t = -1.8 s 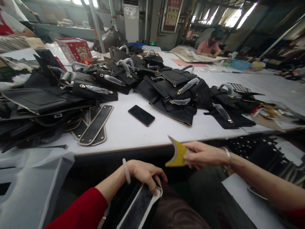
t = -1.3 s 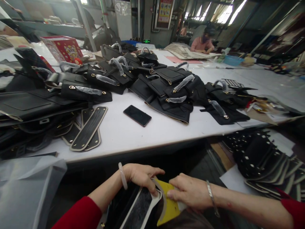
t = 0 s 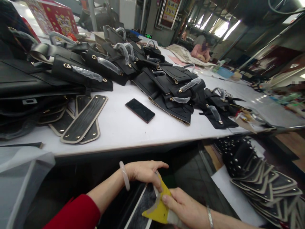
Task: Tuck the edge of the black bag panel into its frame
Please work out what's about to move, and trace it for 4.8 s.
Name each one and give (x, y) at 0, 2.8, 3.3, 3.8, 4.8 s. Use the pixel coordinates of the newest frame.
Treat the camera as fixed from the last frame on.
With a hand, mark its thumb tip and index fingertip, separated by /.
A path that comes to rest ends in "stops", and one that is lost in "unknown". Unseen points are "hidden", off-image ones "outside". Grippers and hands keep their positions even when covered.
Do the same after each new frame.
yellow scraper tool with curved blade: (163, 205) hidden hidden (156, 176) (173, 196)
black bag with white-edged panel: (142, 210) outside outside outside outside
left hand: (164, 196)/(169, 169) (159, 205)/(162, 221) (156, 208)/outside (160, 216)/(164, 209) (157, 213)/(163, 189)

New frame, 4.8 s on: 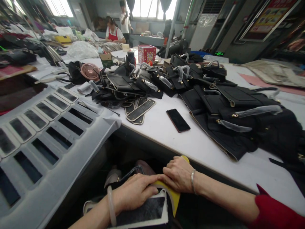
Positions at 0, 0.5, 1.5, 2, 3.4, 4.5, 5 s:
yellow scraper tool with curved blade: (174, 191) (174, 194) (172, 206) (171, 206) hidden (160, 179) (152, 180)
black bag with white-edged panel: (136, 213) (134, 214) (130, 214) (129, 216) hidden (131, 203) (129, 206)
left hand: (157, 190)/(169, 182) (156, 190)/(165, 188) (157, 193)/(164, 193) (149, 191)/(155, 184) unknown
right hand: (159, 176)/(169, 178) (159, 177)/(170, 180) (161, 182)/(169, 189) (164, 179)/(173, 194) unknown

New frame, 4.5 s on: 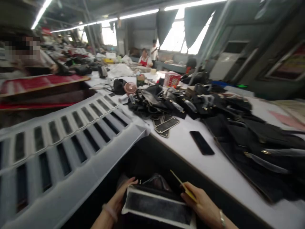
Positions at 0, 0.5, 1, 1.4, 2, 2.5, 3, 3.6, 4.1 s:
yellow scraper tool with curved blade: (188, 191) (178, 190) (156, 189) (141, 186) (135, 185) (136, 186) (141, 190) (143, 197) (136, 171)
black bag with white-edged panel: (157, 207) (153, 211) (146, 207) (139, 205) (141, 205) (143, 206) (147, 206) (149, 209) (145, 203)
left hand: (138, 176)/(140, 177) (135, 185)/(138, 187) (123, 183)/(129, 184) (125, 191)/(131, 182) (123, 194)/(120, 180) (123, 195)/(123, 184) (125, 196)/(128, 185) (124, 195)/(132, 187) (127, 190)/(133, 185)
right hand: (178, 195)/(181, 199) (171, 194)/(171, 194) (153, 185)/(158, 186) (134, 180)/(142, 181) (123, 183)/(131, 178) (123, 188)/(131, 179) (127, 190)/(135, 182) (133, 194)/(141, 190) (133, 179)/(135, 178)

